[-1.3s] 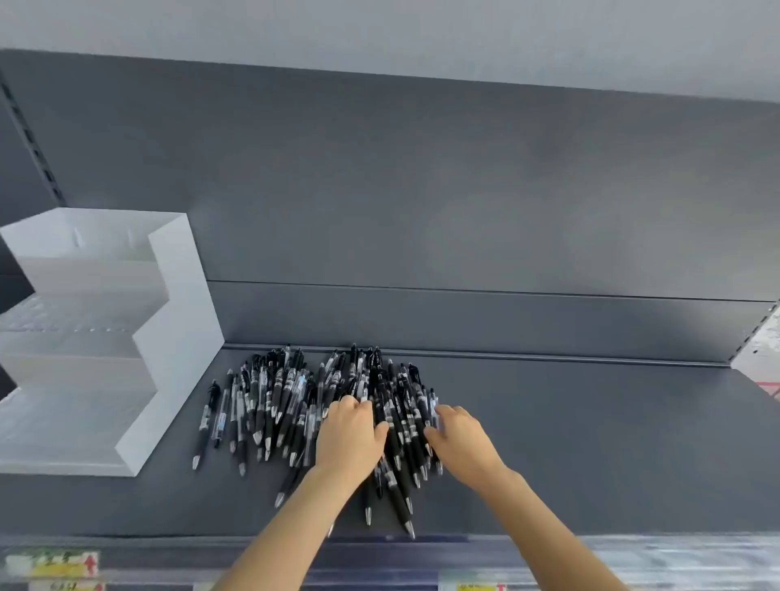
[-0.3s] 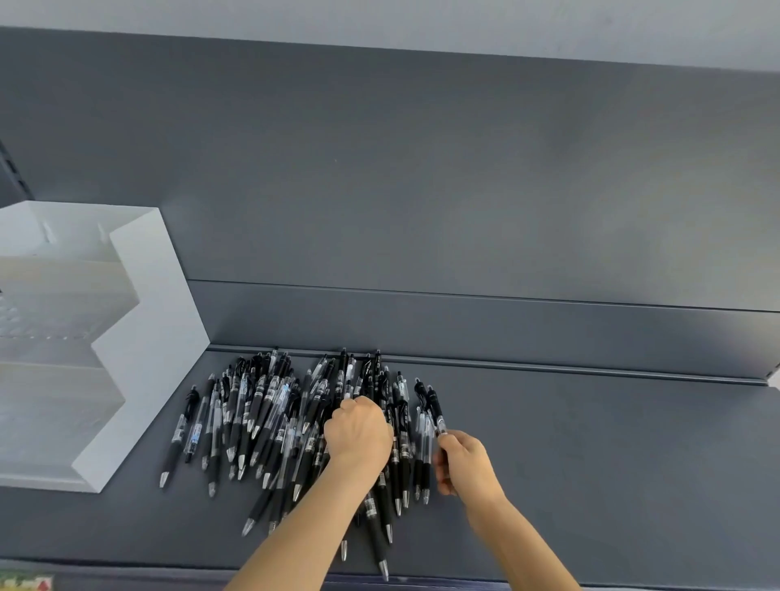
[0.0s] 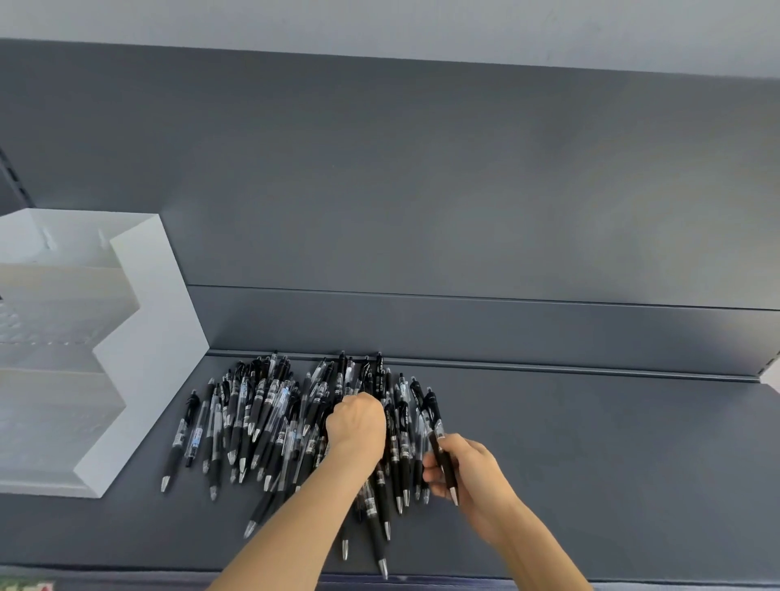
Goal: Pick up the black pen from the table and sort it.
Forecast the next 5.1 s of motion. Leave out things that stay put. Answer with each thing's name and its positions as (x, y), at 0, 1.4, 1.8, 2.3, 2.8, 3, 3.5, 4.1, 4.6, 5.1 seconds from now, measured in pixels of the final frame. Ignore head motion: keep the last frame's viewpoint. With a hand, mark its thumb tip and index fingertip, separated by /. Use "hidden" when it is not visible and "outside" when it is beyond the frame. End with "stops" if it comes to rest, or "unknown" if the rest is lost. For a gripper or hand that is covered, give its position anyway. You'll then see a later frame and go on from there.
pair of black pens: (441, 448) (653, 454) (720, 468) (649, 473) (625, 472) (639, 475) stops
black pen: hidden (544, 397) (586, 416) (553, 420) (544, 424) (572, 418) (651, 447) (654, 466) (625, 452) (625, 452)
clear pen with black grip: hidden (597, 443) (646, 461) (605, 463) (593, 467) (617, 469) (601, 470) (670, 453) outside outside
left hand: (358, 416)/(357, 404) (600, 421)/(608, 406) (654, 442)/(648, 427) (604, 442)/(612, 439) (594, 443)/(599, 439) (620, 442)/(626, 443) (605, 453)/(609, 449) (673, 433)/(670, 431) (689, 471)/(667, 436) (660, 457)/(638, 425)
right hand: (438, 444)/(430, 453) (649, 465)/(646, 460) (710, 477)/(704, 479) (651, 488)/(686, 487) (632, 458)/(624, 442) (641, 416)/(635, 429) (697, 427)/(704, 436) (703, 454)/(704, 462) outside outside

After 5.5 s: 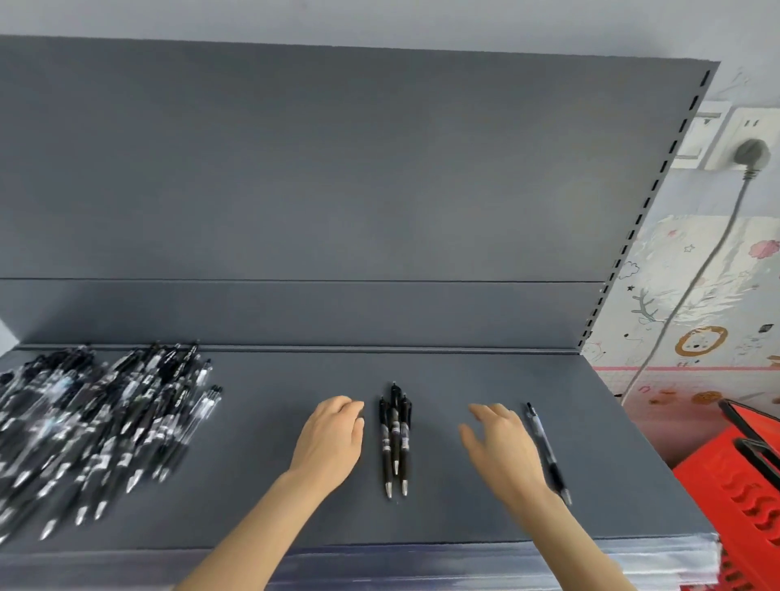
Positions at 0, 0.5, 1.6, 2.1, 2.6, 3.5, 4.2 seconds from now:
pair of clear pens: hidden (181, 433) (166, 432) (172, 412) (261, 421) (564, 450) (549, 445)
pair of black pens: hidden hidden (71, 436) (89, 406) (206, 422) (437, 427) (434, 416)
left hand: (359, 407)/(363, 387) (130, 428)/(140, 408) (97, 424)/(93, 418) (117, 401)/(101, 415) (220, 401)/(227, 405) (454, 417)/(459, 419) (452, 399)/(459, 400)
right hand: (465, 413)/(471, 394) (257, 426)/(269, 416) (185, 435)/(180, 423) (181, 416)/(172, 413) (276, 422)/(264, 420) (571, 458)/(570, 459) (447, 415)/(440, 420)

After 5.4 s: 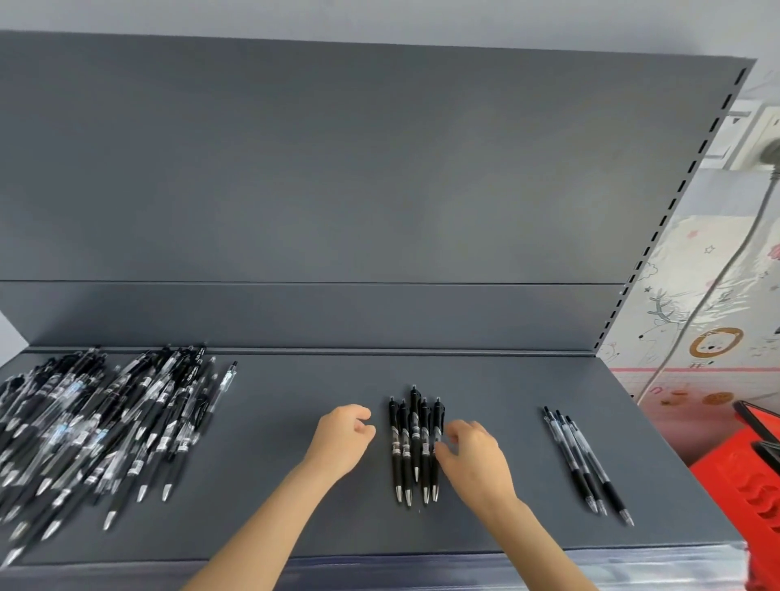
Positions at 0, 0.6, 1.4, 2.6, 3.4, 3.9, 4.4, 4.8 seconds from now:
pair of black pens: hidden hidden (174, 442) (190, 425) (352, 444) (466, 458) (451, 447) (451, 449)
pair of black pens: hidden hidden (73, 432) (125, 397) (257, 442) (353, 452) (357, 414) (373, 437)
left hand: (365, 421)/(366, 406) (205, 447)/(201, 426) (106, 398)/(96, 402) (144, 390)/(153, 397) (276, 420)/(281, 420) (368, 438)/(361, 437) (361, 399)/(349, 417) (362, 418)/(356, 382)
right hand: (441, 433)/(445, 430) (297, 434)/(319, 403) (169, 408)/(193, 411) (198, 378)/(189, 393) (348, 417)/(345, 425) (460, 449)/(453, 443) (442, 434)/(441, 428) (452, 439)/(461, 431)

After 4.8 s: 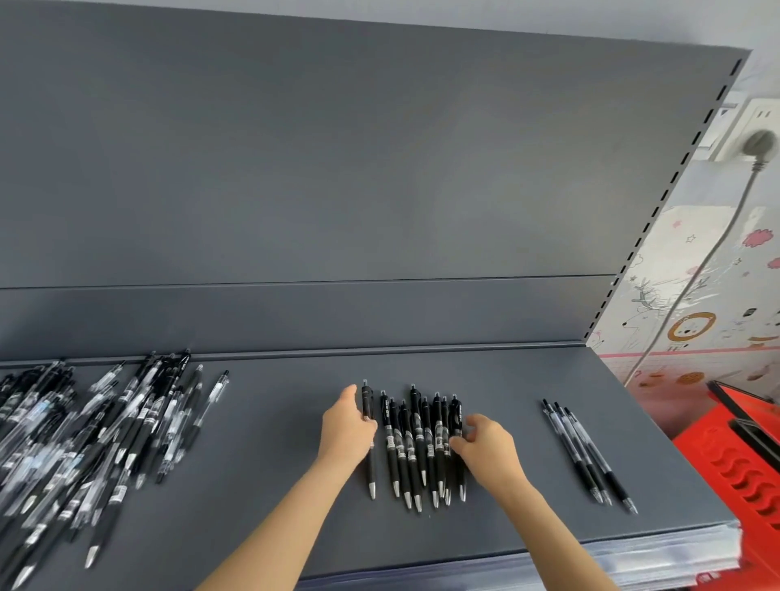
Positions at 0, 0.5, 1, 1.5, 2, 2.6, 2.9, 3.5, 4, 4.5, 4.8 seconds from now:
clear pen with blue label: hidden hidden (206, 411) (206, 411) (206, 411) (197, 394) (197, 416) (206, 412) (199, 409) (244, 411) (330, 420)
clear pen with black grip: hidden hidden hidden hidden hidden hidden (172, 437) (187, 426) (172, 423) (216, 426) (318, 435)
clear pen with black grip: hidden hidden hidden hidden hidden hidden hidden (85, 414) (83, 336) (177, 339) (279, 384)
black pen: hidden hidden hidden hidden hidden hidden hidden (69, 437) (53, 373) (152, 402) (250, 446)
left hand: (363, 421)/(354, 384) (376, 431)/(367, 405) (341, 425)/(334, 401) (195, 459)/(178, 428) (52, 455)/(50, 435) (130, 431)/(95, 429) (118, 424)/(81, 441) (97, 408)/(96, 387) (88, 355)/(92, 341) (184, 349)/(189, 347) (284, 385)/(283, 397)
right hand: (457, 438)/(464, 429) (461, 445)/(456, 445) (451, 428)/(454, 408) (321, 434)/(331, 402) (189, 451)/(189, 458) (177, 432)/(197, 418) (210, 430)/(202, 426) (199, 427)/(202, 432) (183, 420)/(190, 428) (233, 424)/(223, 425) (323, 427)/(312, 434)

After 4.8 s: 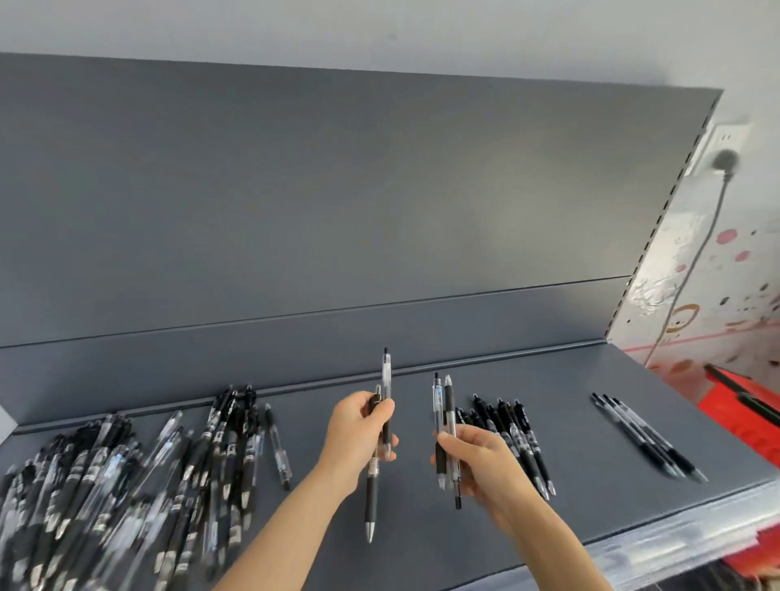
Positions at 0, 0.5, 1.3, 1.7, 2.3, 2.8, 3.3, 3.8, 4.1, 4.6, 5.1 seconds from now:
clear pen with blue label: (439, 431) (620, 422) (679, 440) hidden hidden hidden hidden hidden hidden hidden hidden
clear pen with black grip: (452, 441) (629, 436) (678, 438) (636, 409) (553, 425) (582, 438) (611, 441) (617, 442) stops
clear pen with black grip: (386, 402) (591, 418) (648, 440) hidden hidden hidden hidden hidden hidden hidden hidden
black pen: (373, 465) (557, 414) (604, 465) (592, 437) (468, 457) (445, 465) (468, 468) stops
left hand: (387, 403)/(389, 415) (589, 425)/(582, 426) (610, 434)/(623, 431) (601, 405)/(604, 391) (481, 443)/(480, 429) (453, 451)/(449, 444) (465, 448)/(472, 444) (404, 471)/(377, 450) (268, 507)/(248, 492) (121, 555)/outside (132, 526)/(94, 567)
right hand: (434, 438)/(428, 446) (623, 433)/(651, 450) (682, 433)/(716, 448) (647, 411)/(646, 415) (563, 419)/(551, 413) (602, 429)/(590, 423) (630, 430)/(617, 423) (527, 439)/(511, 406) (403, 463)/(399, 424) (237, 494)/(249, 462) (248, 466)/(258, 469)

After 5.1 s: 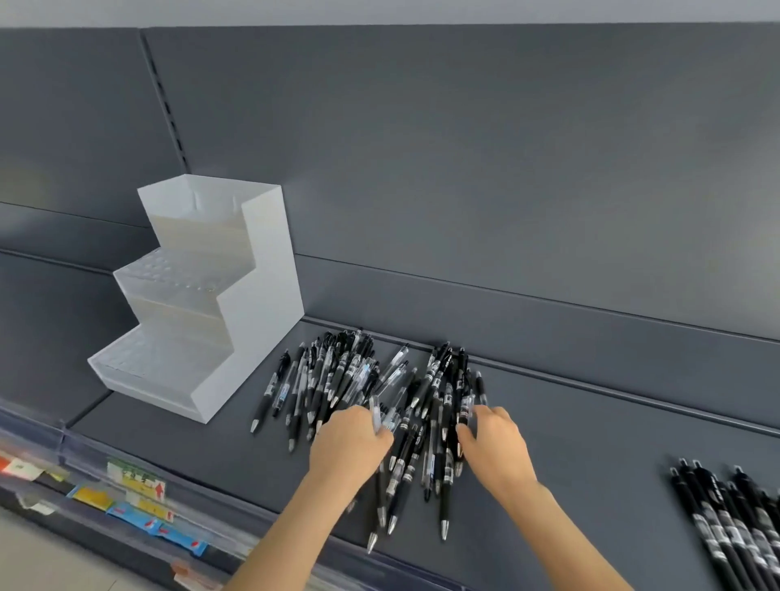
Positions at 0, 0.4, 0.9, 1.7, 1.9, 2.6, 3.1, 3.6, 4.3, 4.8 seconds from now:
clear pen with blue label: hidden (396, 406) (406, 389) (531, 472) (620, 517) (693, 583) (678, 567) outside outside outside
black pen: hidden hidden (424, 366) (557, 426) (652, 470) (696, 535) (676, 512) stops
black pen: hidden hidden (477, 419) (581, 455) (655, 494) (679, 554) (681, 545) stops
clear pen with black grip: (481, 400) (481, 400) (487, 424) (598, 473) (673, 508) outside outside outside outside outside
left hand: (379, 423)/(363, 442) (423, 378)/(413, 381) (421, 382)/(404, 381) (554, 456)/(566, 450) (655, 504)/(664, 493) (707, 565)/(699, 549) (687, 517)/(683, 526) outside outside outside
right hand: (465, 420)/(470, 427) (468, 399)/(484, 410) (472, 417)/(491, 421) (580, 452)/(575, 458) (657, 487)/(677, 505) outside outside outside outside outside

